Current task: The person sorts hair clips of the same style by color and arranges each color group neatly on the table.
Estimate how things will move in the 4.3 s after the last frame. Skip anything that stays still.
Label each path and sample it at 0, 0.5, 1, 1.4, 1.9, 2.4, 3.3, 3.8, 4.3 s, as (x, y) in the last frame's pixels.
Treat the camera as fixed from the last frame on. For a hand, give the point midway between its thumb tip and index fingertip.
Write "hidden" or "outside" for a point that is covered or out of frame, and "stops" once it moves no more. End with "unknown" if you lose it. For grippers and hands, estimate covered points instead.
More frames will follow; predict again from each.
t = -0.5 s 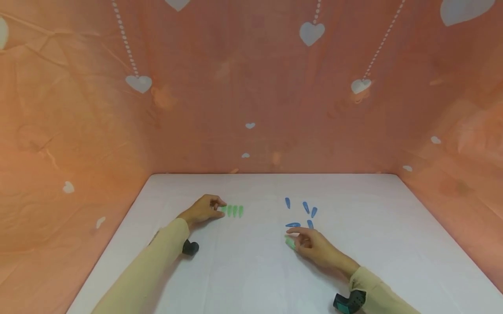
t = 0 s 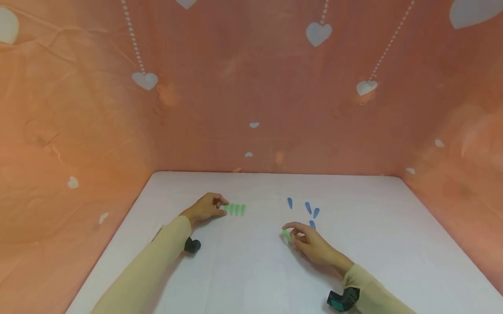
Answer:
green hair clip: (287, 235) (278, 227) (270, 219) (263, 216) (260, 214) (255, 209) (249, 208) stops
right hand: (283, 235) (274, 227) (266, 220) (259, 216) (257, 214) (251, 209) (246, 207) stops

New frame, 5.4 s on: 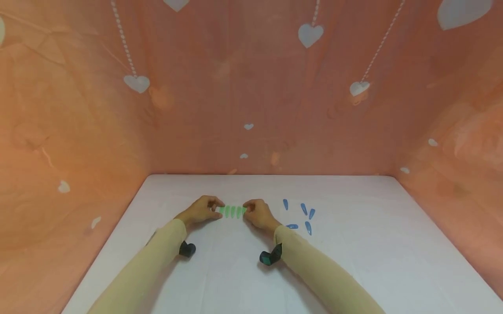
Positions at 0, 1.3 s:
left hand: (220, 211) (225, 200)
right hand: (242, 211) (274, 193)

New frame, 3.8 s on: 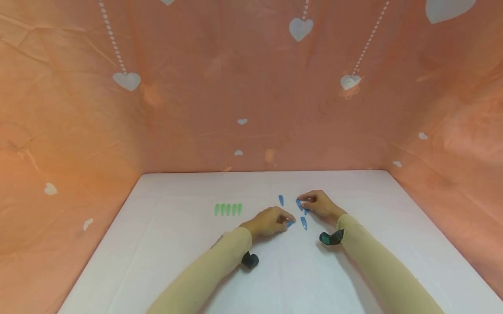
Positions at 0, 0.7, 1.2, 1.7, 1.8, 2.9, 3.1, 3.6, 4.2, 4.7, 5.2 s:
blue hair clip: (289, 224) (276, 219) (261, 218) (245, 224) (238, 222) (214, 225) stops
left hand: (288, 225) (275, 219) (259, 220) (241, 225) (235, 224) (212, 226) stops
right hand: (297, 203) (297, 202) (297, 202) (297, 203) (297, 203) (298, 203) (298, 202) (297, 201) (298, 189) (282, 194) (278, 198)

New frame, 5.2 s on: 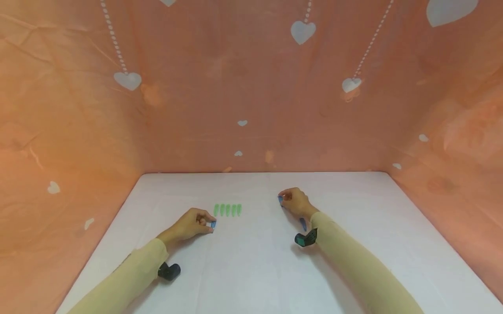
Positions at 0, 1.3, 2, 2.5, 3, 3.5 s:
blue hair clip: (281, 201) (279, 201) (275, 196) (265, 201) (254, 207) (244, 215)
right hand: (277, 199) (276, 200) (273, 195) (263, 201) (251, 206) (241, 215)

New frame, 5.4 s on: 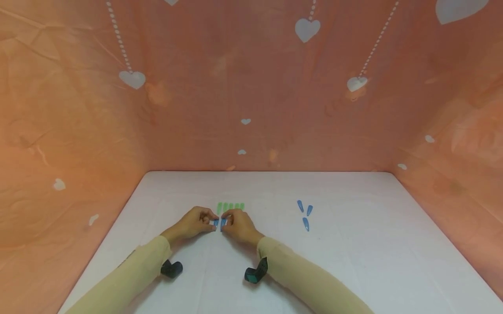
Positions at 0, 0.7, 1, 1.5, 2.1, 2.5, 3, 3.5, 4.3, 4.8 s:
right hand: (220, 224) (220, 223) (219, 221) (229, 214) (259, 203) (276, 198) (290, 197) (296, 206) (300, 200) (297, 200)

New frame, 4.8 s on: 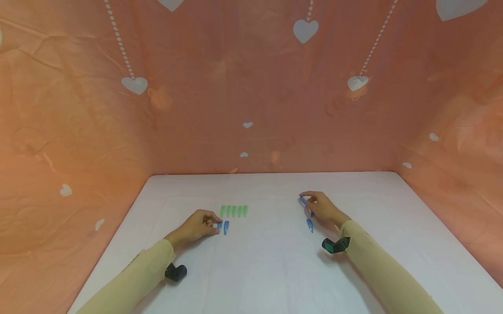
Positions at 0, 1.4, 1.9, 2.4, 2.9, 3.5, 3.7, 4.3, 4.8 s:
blue hair clip: (303, 201) (282, 209) (266, 217) (249, 224) (237, 225) (235, 227) stops
right hand: (300, 200) (278, 209) (262, 217) (246, 226) (234, 227) (231, 227) (230, 227) (229, 226) (245, 214)

